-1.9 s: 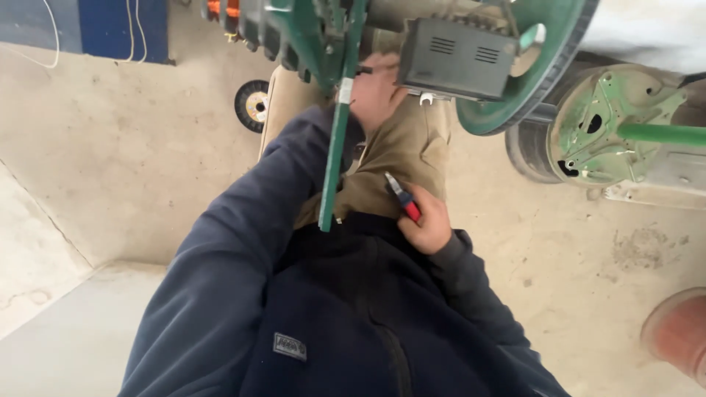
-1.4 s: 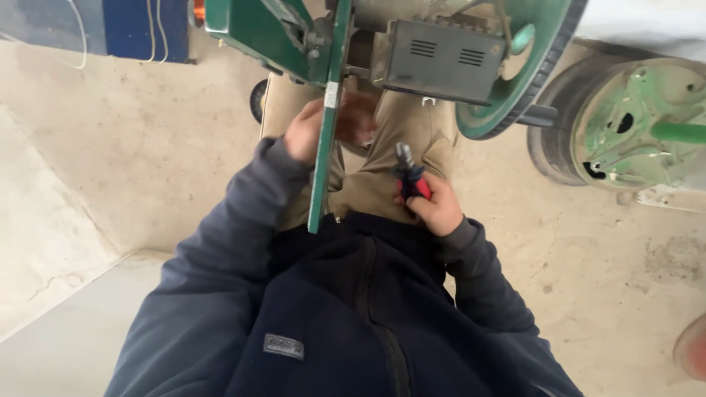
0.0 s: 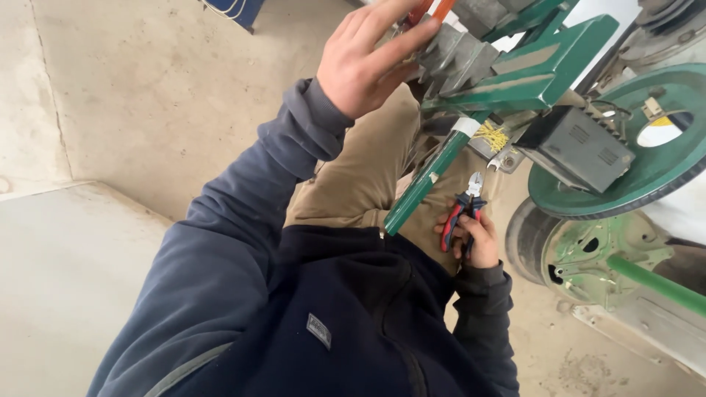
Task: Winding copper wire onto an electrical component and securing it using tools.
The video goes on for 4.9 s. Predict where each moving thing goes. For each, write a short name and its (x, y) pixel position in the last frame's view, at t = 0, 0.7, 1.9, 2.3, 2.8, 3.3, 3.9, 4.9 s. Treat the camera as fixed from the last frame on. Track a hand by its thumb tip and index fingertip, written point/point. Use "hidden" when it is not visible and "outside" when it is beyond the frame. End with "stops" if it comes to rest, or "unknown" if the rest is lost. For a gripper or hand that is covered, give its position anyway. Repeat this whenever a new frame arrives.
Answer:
red and blue cutting pliers: (466, 210) (464, 206) (402, 171) (403, 168) (404, 167) (393, 142) (400, 141) (400, 98)
yellow tie wire offcuts: hidden (404, 60) (383, 61) (376, 57) (386, 55) (383, 62) (393, 49) (390, 48)
left hand: (405, 71)/(423, 25) (411, 76)/outside (367, 35)/(404, 74) (368, 18)/(399, 81) (377, 60)/(381, 92) (373, 88)/(363, 66) (392, 62)/(378, 61) (378, 57)/(388, 81)
right hand: (466, 218)/(454, 202) (467, 212)/(452, 201) (397, 194)/(400, 183) (398, 190)/(397, 178) (398, 186)/(411, 170) (380, 165)/(382, 148) (387, 161)/(388, 140) (382, 120)/(385, 91)

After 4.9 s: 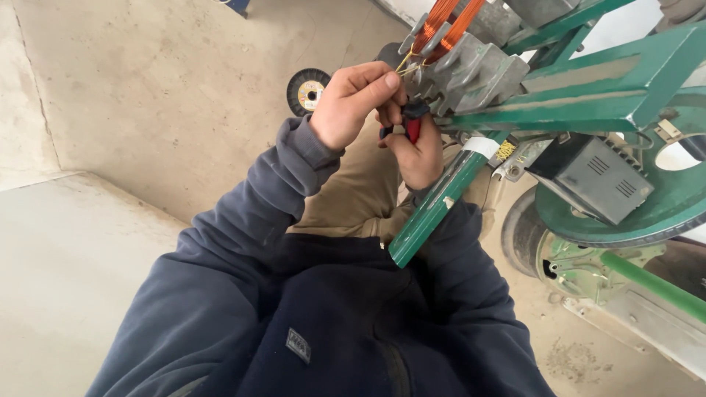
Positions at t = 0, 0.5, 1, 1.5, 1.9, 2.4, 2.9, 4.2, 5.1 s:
red and blue cutting pliers: (410, 112) (409, 112) (400, 106) (402, 103) (393, 132) (438, 237) (507, 228) hidden hidden
green winding arm with stepped grey formers: (513, 57) (513, 57) (513, 57) (513, 57) (513, 57) (513, 57) (513, 57) (513, 57) (536, 100)
copper wire coils: (448, 26) (448, 26) (448, 26) (448, 26) (448, 26) (448, 26) (448, 26) (448, 26) (489, 51)
yellow tie wire offcuts: (404, 67) (403, 70) (391, 68) (387, 71) (379, 85) (495, 119) hidden hidden hidden
left hand: (391, 78)/(400, 101) (390, 79)/(395, 102) (372, 72)/(378, 97) (373, 73)/(379, 99) (366, 93)/(372, 111) (489, 151)/(490, 142) (483, 189)/(493, 181) (457, 223)/(466, 213) (403, 202)/(431, 199)
right hand: (391, 136)/(394, 105) (394, 139)/(391, 113) (386, 137)/(382, 107) (388, 131)/(380, 108) (394, 164)/(385, 138) (448, 249)/(457, 224) (494, 228)/(511, 212) (481, 200)/(465, 195) (411, 274)/(420, 268)

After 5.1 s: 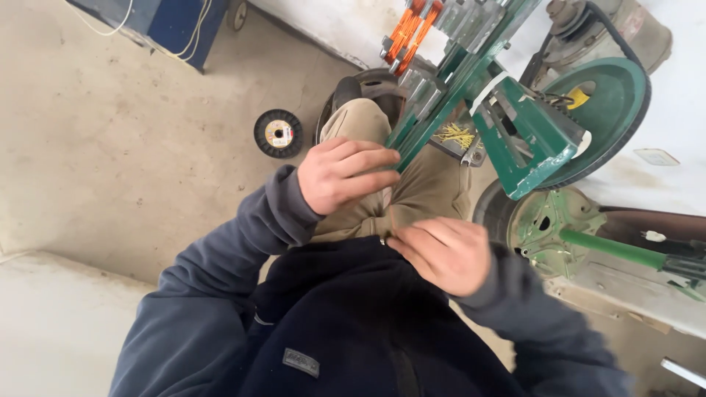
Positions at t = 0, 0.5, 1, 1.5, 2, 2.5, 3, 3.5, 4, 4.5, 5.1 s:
green winding arm with stepped grey formers: (458, 72) (463, 21) (458, 24) stops
copper wire coils: (410, 35) (385, 32) (375, 19) stops
thin copper wire strand: hidden hidden (358, 92) (354, 77) (371, 63) (375, 42) (353, 49) hidden hidden hidden hidden
left hand: (372, 181)/(395, 169) (406, 142)/(413, 123) (369, 100)/(380, 83) (366, 77)/(374, 54) (374, 60)/(381, 34) (369, 55)/(354, 6) (365, 62)/(353, 9) (376, 58)/(355, 5) (362, 50)/(330, 3) (362, 60)/(337, 19) (360, 59)/(330, 25)
right hand: (393, 241)/(399, 231) (364, 90)/(362, 86) (365, 86)/(358, 82) (366, 73)/(360, 66) (379, 75)/(370, 65) (396, 40)/(385, 12) (387, 74)/(362, 37) (388, 50)/(369, 16) (388, 58)/(386, 50) (383, 61)/(384, 45) (368, 51)/(370, 39)

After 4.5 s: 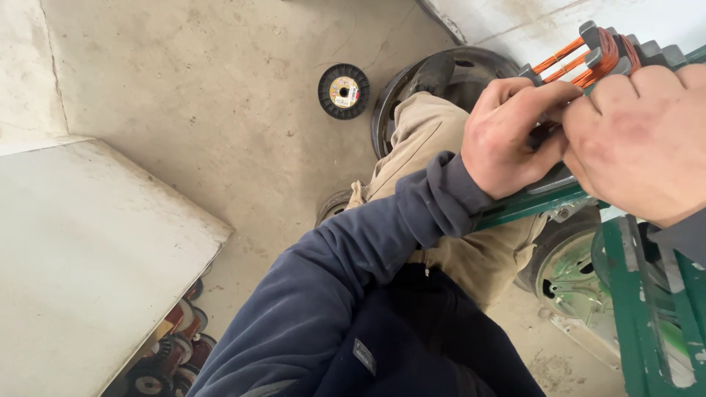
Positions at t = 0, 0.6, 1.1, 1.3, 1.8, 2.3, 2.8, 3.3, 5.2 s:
left hand: (559, 133)/(575, 92) (557, 130)/(559, 92) (559, 134)/(570, 103) (562, 130)/(573, 100) (560, 132)/(564, 98) (566, 133)/(577, 116) (542, 96)/(550, 90) (545, 84)/(543, 88) (568, 162)/(565, 159)
right hand: (574, 136)/(590, 123) (578, 131)/(593, 124) (584, 146)/(595, 138) (588, 146)/(593, 137) (603, 132)/(581, 105) (612, 130)/(608, 118) (533, 294)/(545, 289) (546, 185)/(553, 185) (510, 241)/(512, 236)

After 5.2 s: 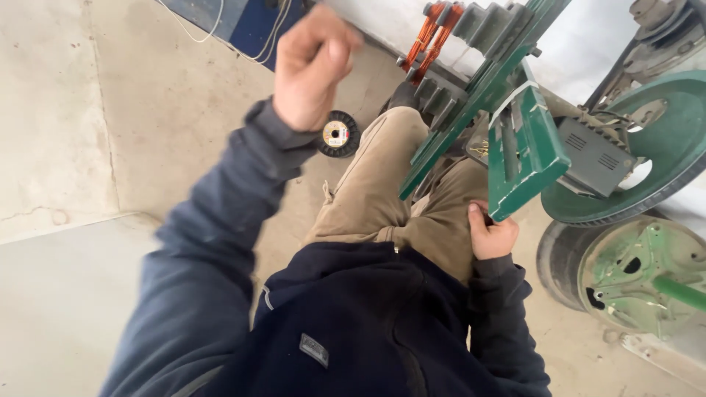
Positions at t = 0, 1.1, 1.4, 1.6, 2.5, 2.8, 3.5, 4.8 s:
green winding arm with stepped grey formers: (483, 77) (483, 77) (483, 77) (483, 77) (483, 77) (483, 77) (483, 77) (466, 78)
copper wire coils: (430, 40) (430, 40) (430, 40) (430, 40) (430, 40) (430, 40) (430, 40) (416, 30)
thin copper wire strand: hidden (406, 21) (403, 25) (402, 28) (395, 39) (392, 47) hidden hidden
left hand: (354, 59)/(361, 61) (394, 15)/(402, 14) (342, 31)/(349, 15) (346, 39)/(348, 28) (367, 57)/(378, 29) (380, 54)/(382, 45) (385, 57)/(394, 51) (421, 165)/(427, 129)
right hand: (473, 205)/(476, 201) (472, 205)/(473, 202) (475, 205)/(478, 201) (475, 204)/(479, 202) (476, 205)/(480, 202) (475, 205)/(478, 198) (479, 200)/(483, 199) (471, 246)/(460, 226)

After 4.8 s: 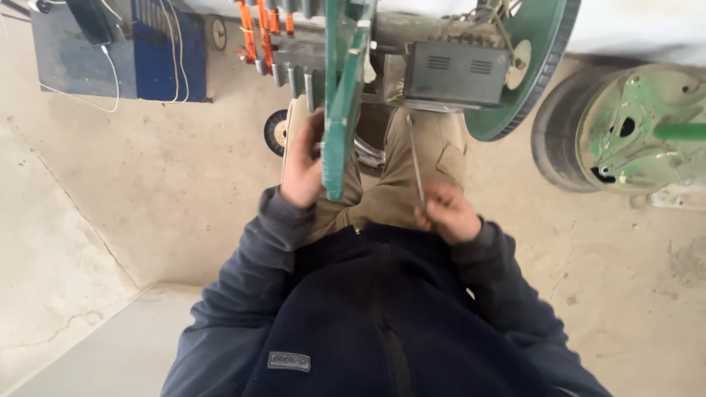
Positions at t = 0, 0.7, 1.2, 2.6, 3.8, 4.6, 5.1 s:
steel wrench: (417, 165) (392, 105) hidden hidden (403, 182) outside outside
green winding arm with stepped grey formers: (329, 50) (336, 60) (348, 58) (337, 36) (373, 25) (330, 43) (325, 41)
copper wire coils: (263, 28) (267, 47) (279, 45) (270, 22) (302, 37) (260, 18) (255, 22)
left hand: (338, 149)/(330, 112) (351, 141)/(345, 103) (351, 142)/(344, 102) (314, 110)/(341, 119) (291, 20)/outside (314, 146)/(321, 124) (324, 144)/(329, 121)
right hand: (433, 199)/(418, 184) (392, 139)/(381, 135) (381, 135)/(371, 128) (406, 101)/(417, 77) (401, 197)/(408, 192) outside outside

